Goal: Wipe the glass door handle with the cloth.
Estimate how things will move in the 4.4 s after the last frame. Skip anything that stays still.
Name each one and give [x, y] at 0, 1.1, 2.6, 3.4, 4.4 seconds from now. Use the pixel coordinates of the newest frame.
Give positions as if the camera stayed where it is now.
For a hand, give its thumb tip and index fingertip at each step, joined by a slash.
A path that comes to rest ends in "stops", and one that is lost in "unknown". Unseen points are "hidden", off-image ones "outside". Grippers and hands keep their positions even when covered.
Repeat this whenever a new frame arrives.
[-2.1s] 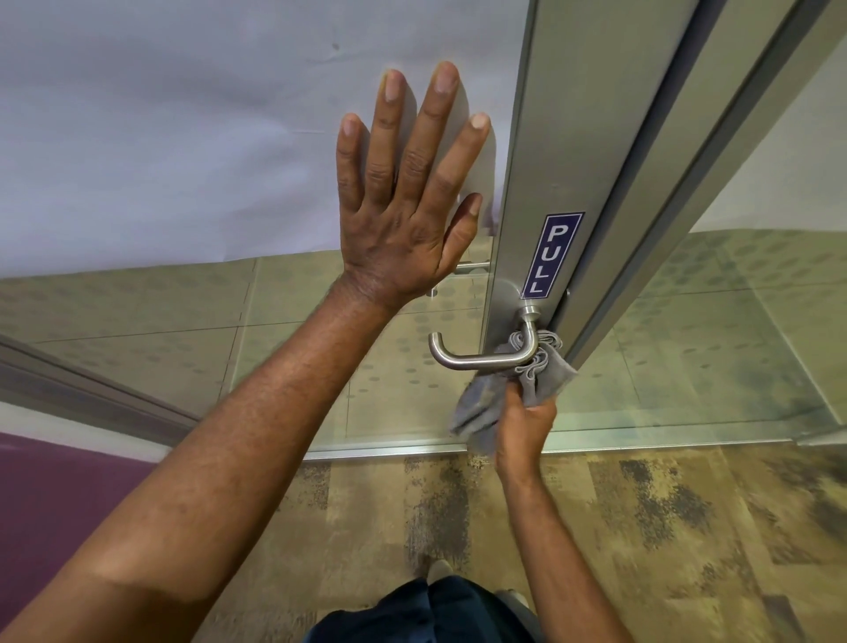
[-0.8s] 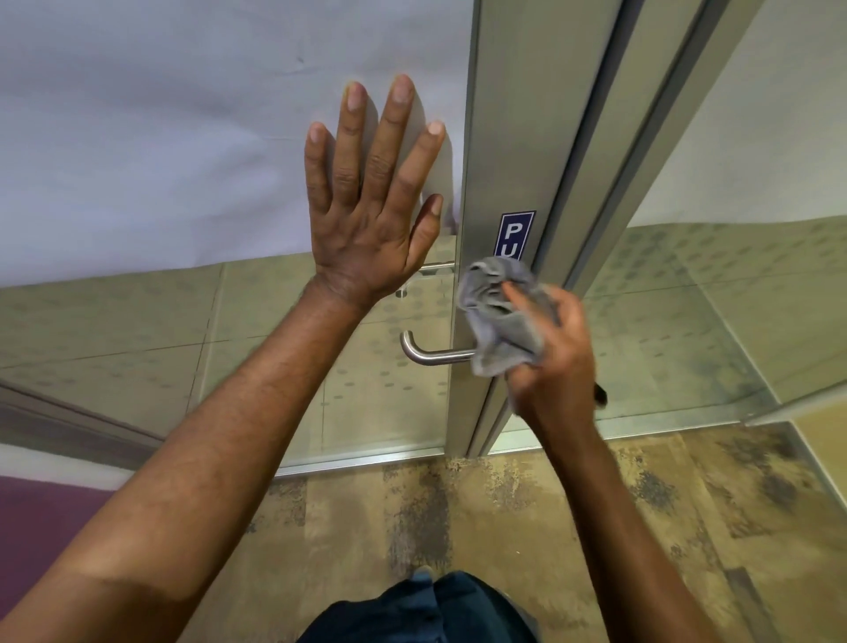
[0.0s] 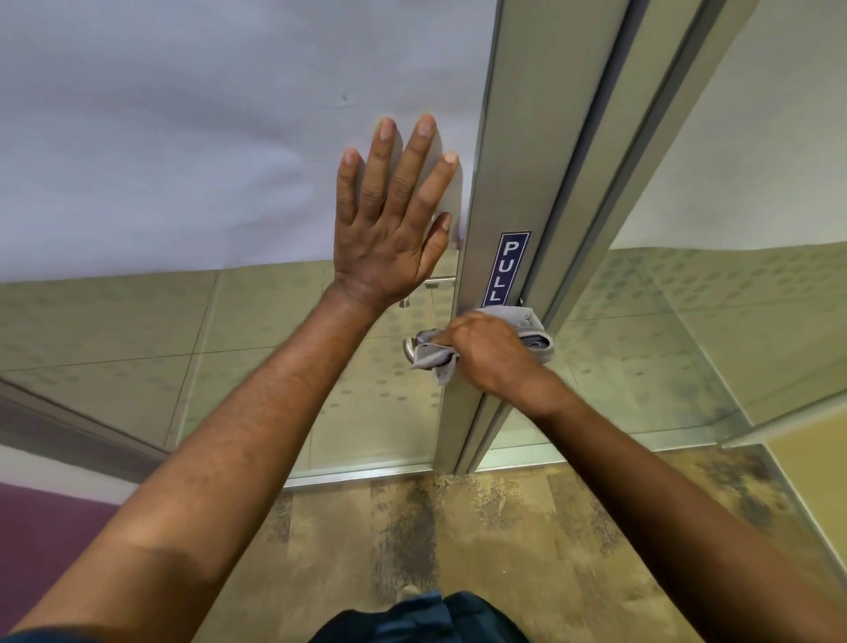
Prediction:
grey cleaning cloth: [483, 337] [438, 413] [446, 405] [506, 367] [502, 358]
right hand: [447, 350]/[423, 334] [448, 405]/[454, 391] [455, 401]/[458, 385] [511, 360]/[505, 355] [483, 382]/[514, 353]

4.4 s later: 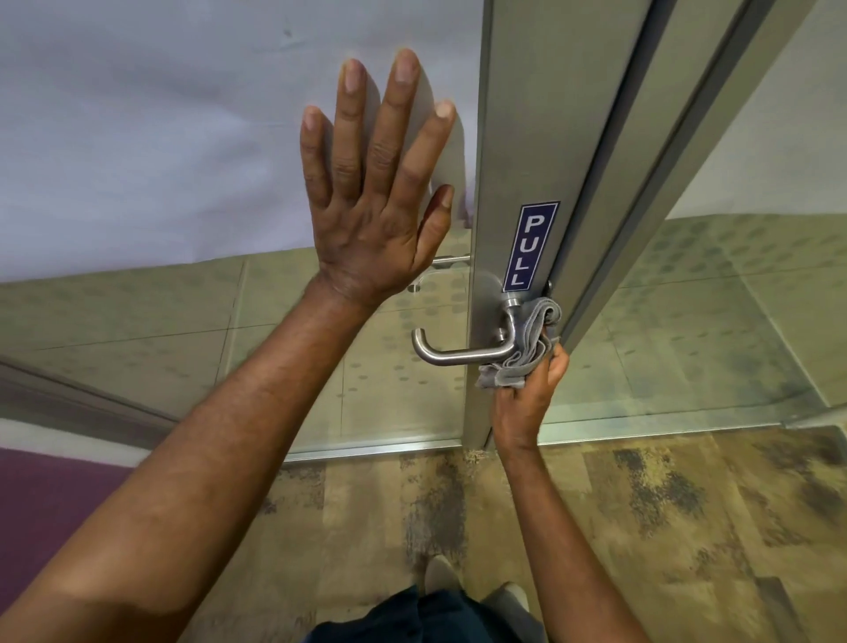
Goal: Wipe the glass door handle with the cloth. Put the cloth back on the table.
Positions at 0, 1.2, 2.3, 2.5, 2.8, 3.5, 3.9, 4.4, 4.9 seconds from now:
grey cleaning cloth: [527, 345] [443, 394] [446, 403] [468, 430] [501, 485] outside outside outside outside
left hand: [433, 171]/[418, 96] [434, 182]/[421, 118] [438, 190]/[432, 114] [438, 187]/[434, 108] [447, 228]/[440, 158] [525, 588]/[534, 586] outside outside outside
right hand: [504, 372]/[540, 340] [455, 380]/[466, 368] [458, 397]/[457, 373] [484, 419]/[480, 403] [522, 455]/[511, 434] [693, 605]/[609, 557] outside outside outside

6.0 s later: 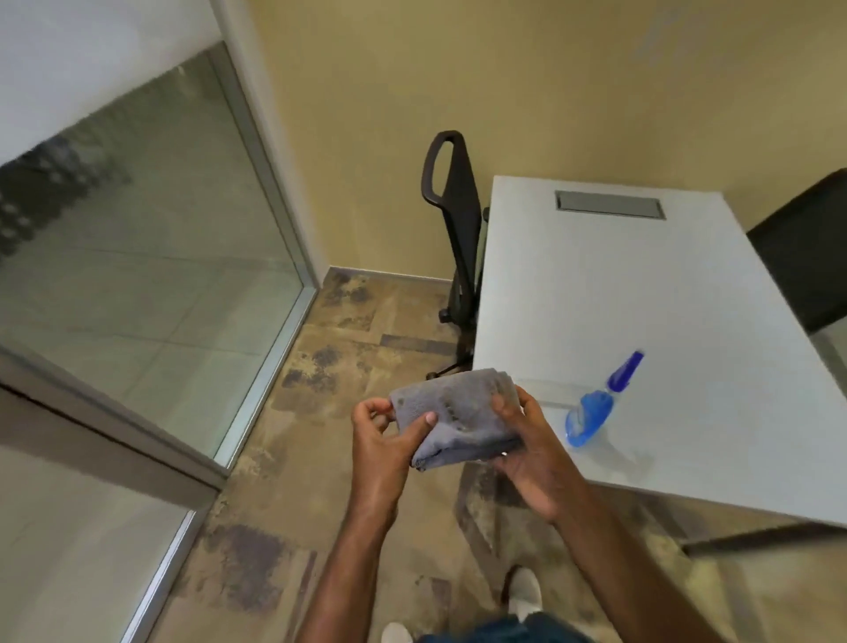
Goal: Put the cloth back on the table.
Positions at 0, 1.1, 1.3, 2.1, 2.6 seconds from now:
grey cleaning cloth: [458, 418] [550, 391] [554, 401] [541, 403] [542, 404]
left hand: [427, 419]/[394, 406] [553, 422]/[529, 386] [549, 427]/[536, 398] [542, 424]/[535, 418] [543, 429]/[537, 425]
right hand: [489, 397]/[491, 382] [561, 418]/[549, 391] [546, 402]/[548, 383] [542, 418]/[547, 405] [550, 423]/[550, 419]

